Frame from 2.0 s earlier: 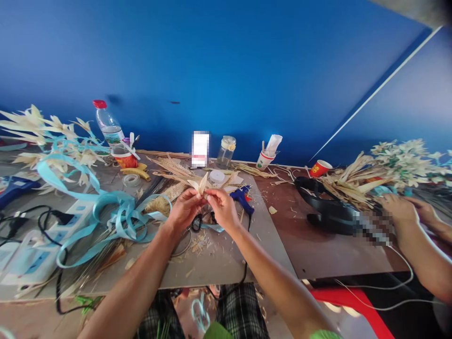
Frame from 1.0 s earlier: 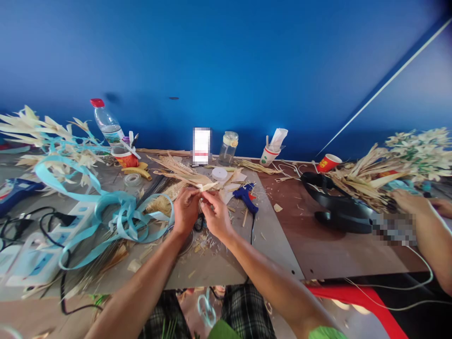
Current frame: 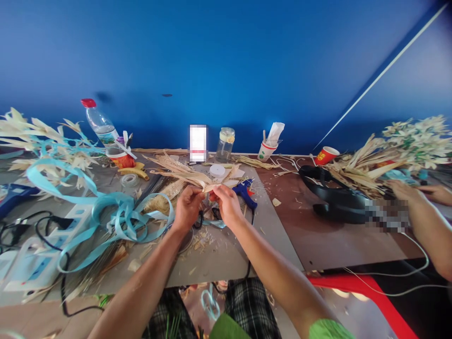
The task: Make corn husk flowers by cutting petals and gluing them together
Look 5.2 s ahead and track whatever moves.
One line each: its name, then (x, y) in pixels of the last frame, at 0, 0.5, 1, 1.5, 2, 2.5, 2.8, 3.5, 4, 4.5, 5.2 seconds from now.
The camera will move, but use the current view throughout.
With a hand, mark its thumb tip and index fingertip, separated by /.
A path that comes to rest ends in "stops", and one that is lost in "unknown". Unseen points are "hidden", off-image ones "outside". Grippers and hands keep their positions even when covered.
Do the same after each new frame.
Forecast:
small corn husk flower: (208, 187) (209, 188) (210, 188) (214, 186) (213, 190) (211, 190) (212, 190) (208, 183) (204, 187) (211, 191) (216, 196)
left hand: (205, 194)/(203, 195) (207, 194)/(205, 195) (210, 195)/(207, 194) (207, 194)/(211, 192) (209, 203)/(211, 201) (208, 201)/(209, 200) (209, 201)/(210, 202) (206, 194)/(205, 197) (207, 201)/(207, 200) (213, 203)/(210, 202) (215, 209)/(215, 210)
right hand: (213, 186)/(210, 192) (213, 185)/(214, 193) (212, 187)/(211, 193) (217, 186)/(217, 194) (215, 190)/(216, 198) (213, 190)/(213, 198) (213, 190)/(214, 198) (208, 194)/(207, 194) (206, 196)/(207, 199) (216, 188)/(214, 190) (215, 197)/(218, 201)

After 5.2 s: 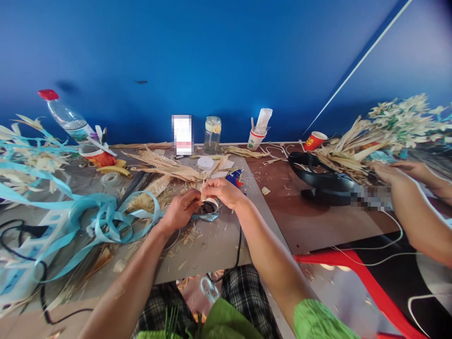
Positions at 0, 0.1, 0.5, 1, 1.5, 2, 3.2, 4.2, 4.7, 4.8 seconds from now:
small corn husk flower: (202, 190) (202, 191) (202, 192) (201, 186) (186, 182) (189, 184) (180, 176) stops
left hand: (202, 204)/(201, 205) (202, 203)/(203, 206) (201, 202)/(204, 205) (194, 194)/(197, 195) (186, 186)/(190, 191) (191, 188)/(193, 192) (185, 185)/(189, 186) (181, 184)/(177, 182) stops
right hand: (199, 191)/(204, 196) (198, 191)/(205, 195) (200, 182)/(207, 189) (214, 167)/(218, 179) (206, 175)/(209, 182) (197, 185)/(196, 183) (213, 165)/(207, 182) (209, 180)/(207, 180) (217, 183)/(207, 181) (216, 185)/(205, 183)

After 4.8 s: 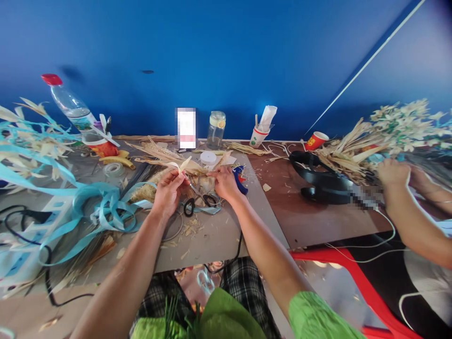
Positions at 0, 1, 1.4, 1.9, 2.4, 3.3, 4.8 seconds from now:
small corn husk flower: (182, 167) (186, 173) (188, 175) (191, 175) (185, 174) hidden hidden
right hand: (218, 179)/(207, 177) (218, 166)/(218, 164) (221, 166)/(221, 161) (221, 165)/(221, 160) (222, 166)/(220, 161) (212, 169)/(211, 163) (218, 169)/(212, 169)

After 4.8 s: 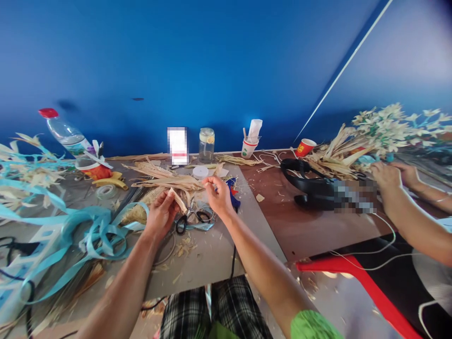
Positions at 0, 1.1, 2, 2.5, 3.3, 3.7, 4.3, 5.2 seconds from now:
flat corn husk strip: (178, 200) (177, 201) (182, 202) (177, 199) (165, 190) (165, 192) (168, 191) (169, 193)
blue hot glue gun: (232, 189) (232, 189) (225, 191) (229, 178) (217, 184) stops
black-handled scissors: (190, 215) (190, 215) (190, 215) (190, 215) (190, 215) (186, 217) (190, 218) (208, 191)
right hand: (209, 185)/(203, 185) (227, 176)/(224, 171) (225, 201)/(230, 193) (229, 186)/(233, 178) (222, 182)/(222, 180) (179, 224)/(193, 213) (192, 229)/(198, 211) (209, 202)/(206, 189)

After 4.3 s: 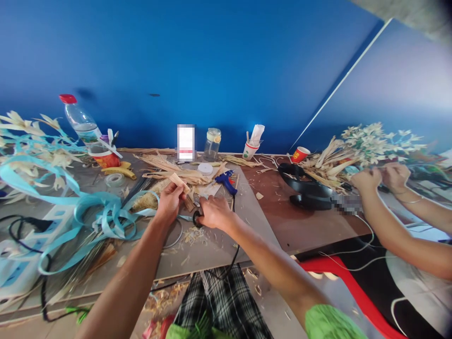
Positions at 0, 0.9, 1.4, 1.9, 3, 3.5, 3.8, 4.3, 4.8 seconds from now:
black-handled scissors: (196, 209) (215, 183) (210, 185) (209, 192) (203, 194) (198, 196) stops
right hand: (198, 219)/(203, 203) (217, 193)/(213, 182) (203, 188)/(204, 181) (201, 193)/(202, 185) (199, 203)/(199, 192) (197, 207)/(194, 196) (196, 207)/(194, 199) stops

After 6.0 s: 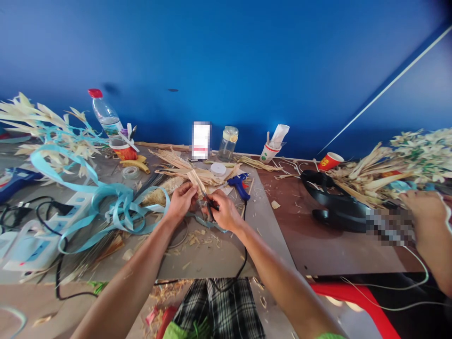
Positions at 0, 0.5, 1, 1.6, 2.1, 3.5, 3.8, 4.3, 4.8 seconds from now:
flat corn husk strip: (195, 180) (197, 182) (198, 183) (198, 182) (195, 184) (192, 186) (192, 185) (191, 186) (202, 194)
black-handled scissors: (206, 197) (207, 197) (208, 195) (209, 196) (221, 189) (207, 197) (206, 195) (205, 196) (221, 191)
left hand: (199, 186)/(197, 194) (202, 187)/(200, 195) (202, 188)/(198, 198) (203, 188)/(199, 198) (205, 189)/(202, 192) (202, 187)/(199, 188) (202, 187)/(198, 190) (201, 187)/(197, 190) (213, 198)/(207, 197)
right hand: (204, 208)/(204, 203) (204, 206)/(204, 200) (205, 206)/(206, 202) (207, 204)/(207, 200) (213, 196)/(215, 188) (202, 206)/(204, 198) (201, 205)/(203, 200) (202, 204)/(204, 202) (212, 194)/(215, 185)

